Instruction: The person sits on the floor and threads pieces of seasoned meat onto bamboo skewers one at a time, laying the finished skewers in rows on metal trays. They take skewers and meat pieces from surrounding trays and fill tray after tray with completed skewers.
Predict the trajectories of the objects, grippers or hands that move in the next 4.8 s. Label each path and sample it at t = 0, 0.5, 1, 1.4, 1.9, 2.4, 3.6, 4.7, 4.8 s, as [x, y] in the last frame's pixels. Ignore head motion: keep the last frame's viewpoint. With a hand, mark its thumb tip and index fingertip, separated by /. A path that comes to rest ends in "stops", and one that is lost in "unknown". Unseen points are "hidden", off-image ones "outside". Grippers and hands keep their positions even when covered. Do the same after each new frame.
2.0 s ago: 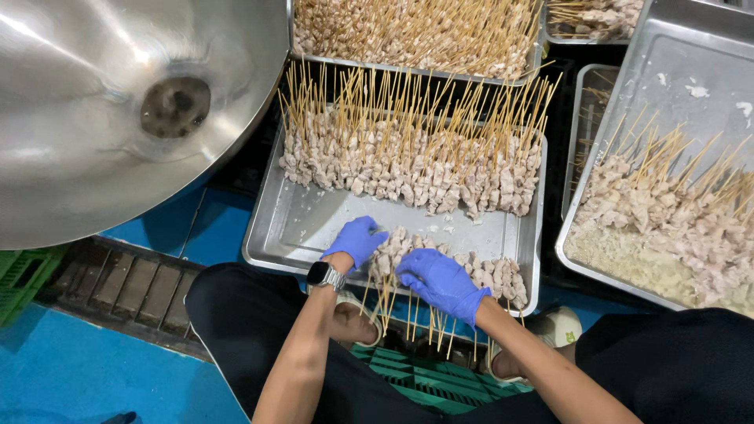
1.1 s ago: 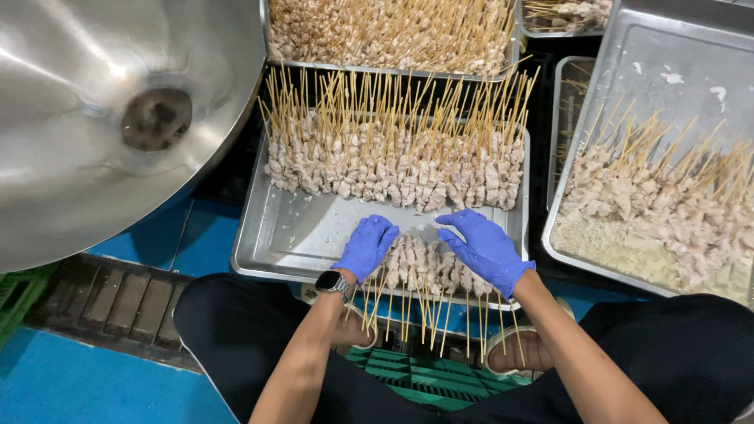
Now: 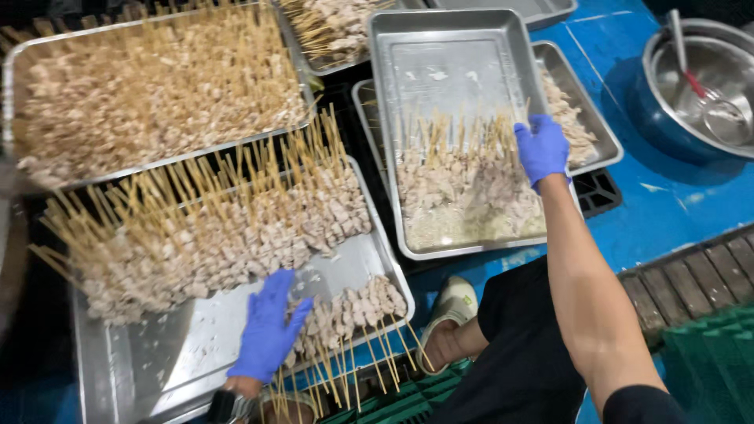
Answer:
bunch of meat skewers: [507, 171] [507, 171] [520, 173] [525, 173] [536, 142] [542, 127] [458, 176] [295, 269] [289, 272]
left hand: [308, 306]/[289, 271] [289, 303]/[273, 271] [288, 299]/[271, 269] [288, 299]/[271, 269] [285, 299]/[269, 270] [294, 289]/[279, 258] [433, 179]/[420, 159] [305, 245]/[290, 234] [297, 243]/[289, 236]
right hand: [510, 122]/[528, 113] [500, 143]/[508, 142] [493, 140]/[514, 131] [491, 139]/[518, 123] [511, 110]/[536, 105] [515, 117]/[532, 107] [443, 161]/[452, 125] [317, 259]/[316, 249] [318, 259]/[318, 251]

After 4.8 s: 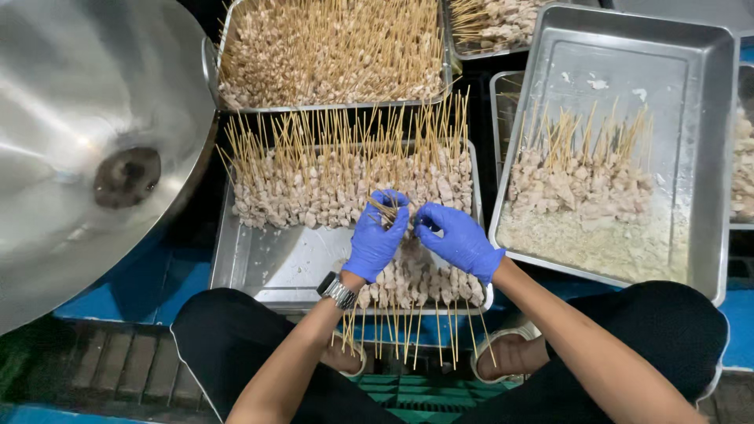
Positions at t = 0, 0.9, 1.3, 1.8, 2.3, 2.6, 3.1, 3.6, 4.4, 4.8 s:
left hand: [404, 210]/[399, 202] [409, 213]/[384, 188] [396, 205]/[392, 197] [378, 199]/[381, 197] [400, 212]/[396, 206] [409, 220]/[407, 210] [406, 216]/[403, 210] [414, 241]/[399, 199] [387, 237]/[395, 229] [367, 227]/[368, 219]
right hand: [419, 230]/[421, 224] [408, 232]/[414, 219] [419, 226]/[419, 221] [443, 203]/[444, 209] [430, 220]/[433, 213] [411, 226]/[411, 214] [418, 226]/[416, 223] [418, 224]/[417, 216] [424, 212]/[422, 211] [455, 191]/[449, 195]

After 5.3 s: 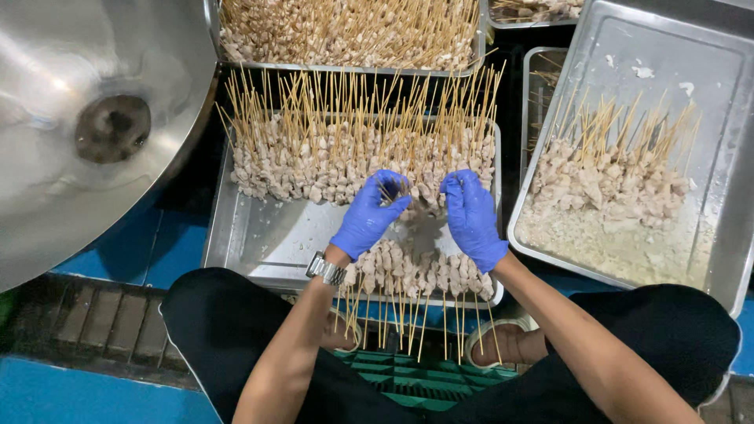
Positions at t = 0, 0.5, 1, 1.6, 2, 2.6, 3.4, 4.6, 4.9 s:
left hand: [410, 198]/[404, 187] [420, 210]/[414, 187] [417, 220]/[420, 179] [392, 191]/[390, 172] [405, 200]/[399, 174] [417, 212]/[417, 188] [396, 196]/[399, 186] [384, 179]/[392, 186] [356, 167]/[369, 174]
right hand: [448, 181]/[446, 182] [416, 212]/[421, 199] [418, 208]/[419, 200] [448, 192]/[449, 188] [456, 183]/[450, 185] [428, 209]/[431, 192] [437, 204]/[436, 197] [428, 203]/[428, 200] [457, 184]/[453, 186]

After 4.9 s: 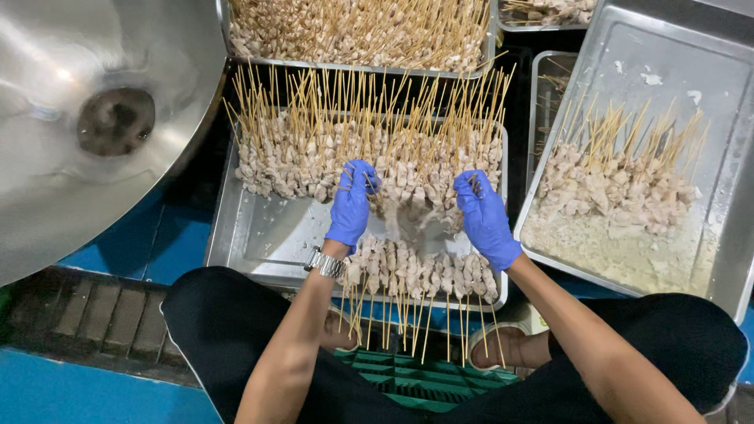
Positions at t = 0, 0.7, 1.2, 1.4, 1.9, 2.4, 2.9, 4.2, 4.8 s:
left hand: [360, 165]/[372, 172] [396, 185]/[383, 170] [416, 190]/[404, 174] [385, 178]/[387, 167] [359, 171]/[362, 170] [369, 173]/[369, 171] [386, 184]/[384, 180] [413, 201]/[415, 190] [391, 187]/[399, 176]
right hand: [461, 185]/[457, 186] [469, 171]/[453, 179] [424, 199]/[425, 192] [444, 192]/[445, 195] [465, 180]/[462, 179] [459, 183]/[453, 183] [452, 184]/[451, 187] [439, 195]/[436, 197] [437, 197]/[437, 196]

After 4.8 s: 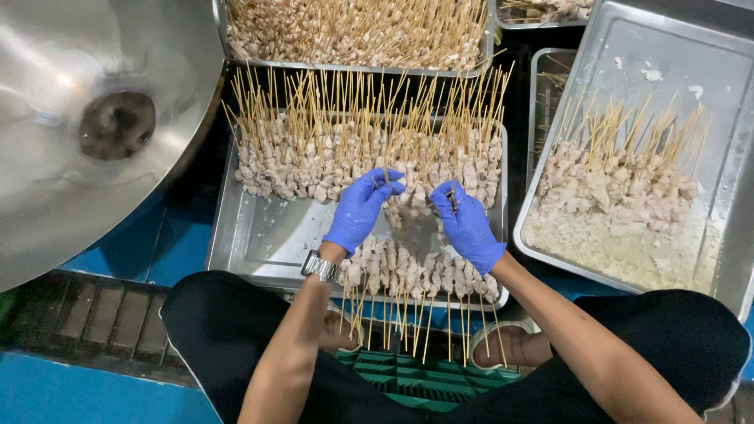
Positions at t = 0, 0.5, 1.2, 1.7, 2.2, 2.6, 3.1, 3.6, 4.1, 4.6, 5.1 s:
left hand: [391, 187]/[398, 176] [367, 176]/[374, 164] [365, 176]/[370, 168] [415, 197]/[416, 186] [385, 178]/[386, 166] [408, 194]/[404, 187] [422, 204]/[424, 191] [374, 181]/[375, 174] [415, 201]/[410, 191] [377, 177]/[375, 167] [354, 167]/[351, 156]
right hand: [436, 196]/[436, 195] [451, 189]/[448, 194] [463, 187]/[461, 193] [419, 210]/[421, 202] [441, 190]/[444, 191] [437, 187]/[435, 185] [432, 201]/[434, 199] [461, 188]/[455, 188] [442, 185]/[437, 188] [450, 187]/[445, 188] [473, 175]/[464, 178]

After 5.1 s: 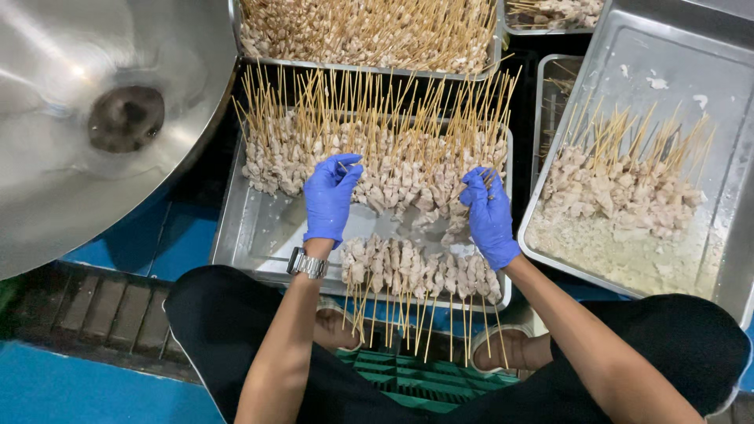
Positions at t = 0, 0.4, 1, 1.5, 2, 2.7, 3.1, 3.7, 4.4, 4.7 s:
bunch of meat skewers: [426, 206] [429, 204] [326, 242] [330, 247] [343, 245] [329, 253] [328, 252] [324, 243] stops
left hand: [359, 167]/[356, 156] [334, 196]/[324, 195] [317, 302]/[307, 295] [310, 215]/[292, 217] [313, 196]/[309, 190] [325, 227]/[311, 228] [343, 230]/[314, 219] [321, 251]/[303, 211] [319, 236]/[302, 220] [324, 245]/[309, 239]
right hand: [477, 178]/[468, 181] [481, 167]/[473, 168] [312, 279]/[303, 268] [355, 290]/[332, 258] [353, 232]/[357, 210] [347, 262]/[351, 253] [331, 299]/[321, 291] [319, 288]/[316, 272] [338, 273]/[331, 268] [338, 265]/[330, 257]

